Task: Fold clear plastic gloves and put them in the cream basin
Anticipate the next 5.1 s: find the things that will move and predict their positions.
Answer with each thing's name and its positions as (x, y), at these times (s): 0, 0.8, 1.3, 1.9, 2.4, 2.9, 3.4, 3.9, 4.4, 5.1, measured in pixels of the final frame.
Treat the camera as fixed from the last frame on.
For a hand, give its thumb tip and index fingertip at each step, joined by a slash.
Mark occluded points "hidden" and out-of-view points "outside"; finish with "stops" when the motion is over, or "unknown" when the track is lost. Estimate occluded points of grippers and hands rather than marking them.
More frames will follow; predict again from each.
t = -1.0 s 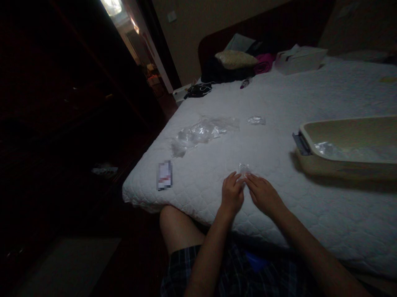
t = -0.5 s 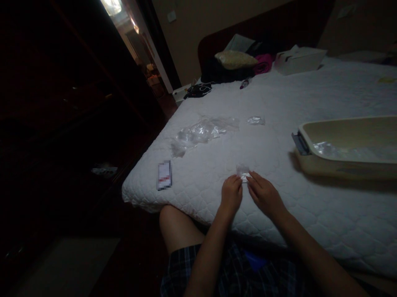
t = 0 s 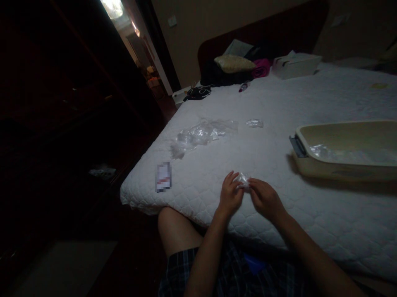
small folded clear plastic glove: (243, 181) (252, 190) (251, 189) (252, 188) (292, 168) (338, 161) (384, 155) (363, 161) hidden hidden
left hand: (242, 187)/(245, 183) (249, 185)/(244, 189) (245, 179)/(247, 186) (249, 183)/(248, 185) (246, 181)/(247, 186) (245, 180)/(245, 185) (244, 180)/(243, 186) (243, 180)/(244, 186) (245, 179)/(245, 184) (246, 183)/(248, 190)
right hand: (251, 190)/(246, 184) (256, 183)/(255, 179) (255, 183)/(257, 183) (256, 181)/(256, 182) (300, 157)/(298, 159) unknown

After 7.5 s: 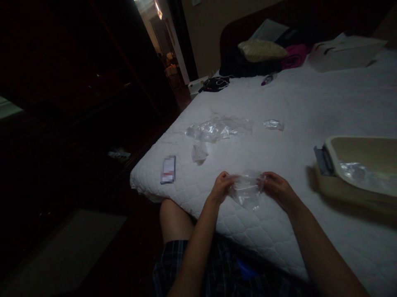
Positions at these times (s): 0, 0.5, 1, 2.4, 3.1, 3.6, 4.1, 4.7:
clear plastic glove: (247, 188) (249, 186) (250, 178) (252, 190) (249, 195) (247, 191) (247, 193) (246, 188)
left hand: (236, 181)/(228, 178) (231, 175)/(225, 180) (231, 174)/(225, 178) (231, 169)/(229, 175) (236, 166)/(233, 175) (233, 164)/(229, 173) (230, 159)/(226, 161) (228, 160)/(225, 162)
right hand: (263, 180)/(262, 175) (275, 174)/(280, 168) (260, 194)/(255, 188) (288, 167)/(282, 167) (265, 167)/(266, 163) (259, 181)/(258, 176) (259, 182)/(259, 175) (259, 184)/(261, 173)

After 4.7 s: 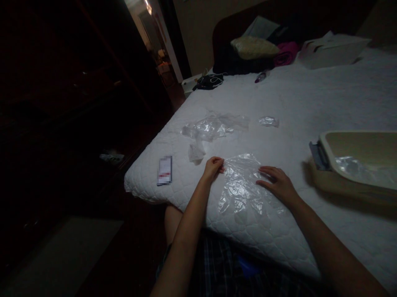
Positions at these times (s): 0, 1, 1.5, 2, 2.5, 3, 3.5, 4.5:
clear plastic glove: (244, 186) (246, 180) (246, 180) (242, 180) (241, 180) (243, 179) (246, 179) (244, 172)
left hand: (226, 159)/(222, 160) (220, 186)/(227, 188) (220, 187)/(227, 188) (225, 187)/(227, 186) (228, 186)/(227, 186) (228, 191)/(229, 185) (232, 196)/(235, 192) (232, 196)/(236, 192)
right hand: (257, 181)/(258, 170) (226, 209)/(224, 206) (227, 198)/(220, 192) (240, 182)/(238, 175) (249, 180)/(247, 173) (245, 186)/(242, 187) (248, 210)/(238, 204) (241, 182)/(240, 175)

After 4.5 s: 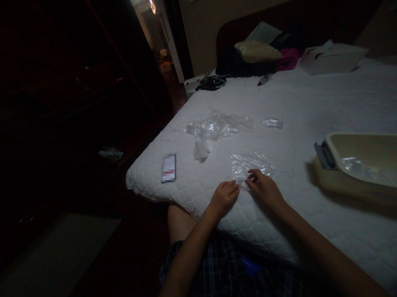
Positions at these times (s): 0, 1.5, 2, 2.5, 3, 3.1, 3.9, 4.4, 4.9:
clear plastic glove: (251, 171) (255, 174) (254, 172) (253, 169) (253, 167) (253, 167) (258, 175) stops
left hand: (238, 194)/(242, 190) (249, 194)/(252, 191) (250, 196)/(252, 191) (250, 197)/(252, 193) (250, 195)/(253, 190) (250, 196)/(253, 191) (264, 202)/(267, 194) stops
right hand: (248, 180)/(246, 173) (272, 205)/(262, 202) (268, 198)/(260, 192) (262, 181)/(258, 174) (255, 185)/(252, 184) (257, 184)/(250, 182) (282, 193)/(277, 188) (282, 196)/(273, 190) (280, 195)/(273, 191)

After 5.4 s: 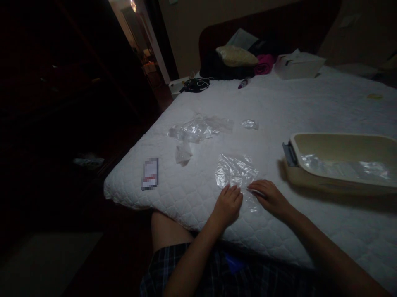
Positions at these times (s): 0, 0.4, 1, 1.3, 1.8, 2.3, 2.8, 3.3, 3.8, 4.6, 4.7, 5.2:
left hand: (239, 202)/(244, 195) (239, 202)/(244, 195) (239, 203)/(245, 196) (239, 203)/(246, 196) (242, 203)/(249, 198) (242, 201)/(246, 198) (214, 179)/(218, 175) (225, 161)/(225, 163) (225, 162)/(224, 160) (225, 164)/(224, 157) (225, 166)/(224, 158) (218, 161)/(216, 163)
right hand: (256, 193)/(248, 188) (253, 191)/(251, 189) (249, 185)/(251, 184) (247, 183)/(242, 181) (244, 184)/(241, 182) (243, 184)/(240, 180) (267, 169)/(266, 169) (258, 164)/(257, 164) (257, 166)/(257, 164) (256, 166)/(258, 164) (256, 166)/(258, 164) (261, 167)/(264, 179)

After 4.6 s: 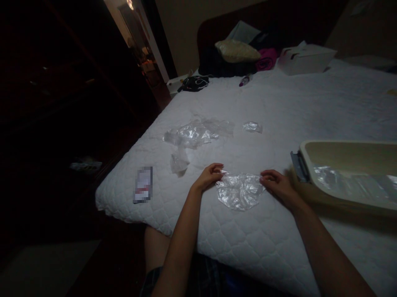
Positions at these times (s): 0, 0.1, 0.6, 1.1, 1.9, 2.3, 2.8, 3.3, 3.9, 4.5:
clear plastic glove: (240, 190) (240, 190) (239, 190) (240, 190) (240, 189) (239, 191) (244, 194) (240, 200) (238, 202) (235, 200)
left hand: (224, 176)/(223, 167) (225, 177)/(223, 168) (217, 173)/(215, 174) (225, 183)/(222, 181) (225, 182)/(223, 181) (223, 183)/(221, 180) (219, 187)/(222, 184) (222, 195)/(224, 184) (215, 202)/(224, 195) (222, 218)/(226, 202)
right hand: (260, 179)/(262, 175) (260, 179)/(262, 175) (266, 180)/(269, 192) (259, 185)/(262, 189) (257, 186)/(258, 184) (257, 187)/(259, 184) unknown

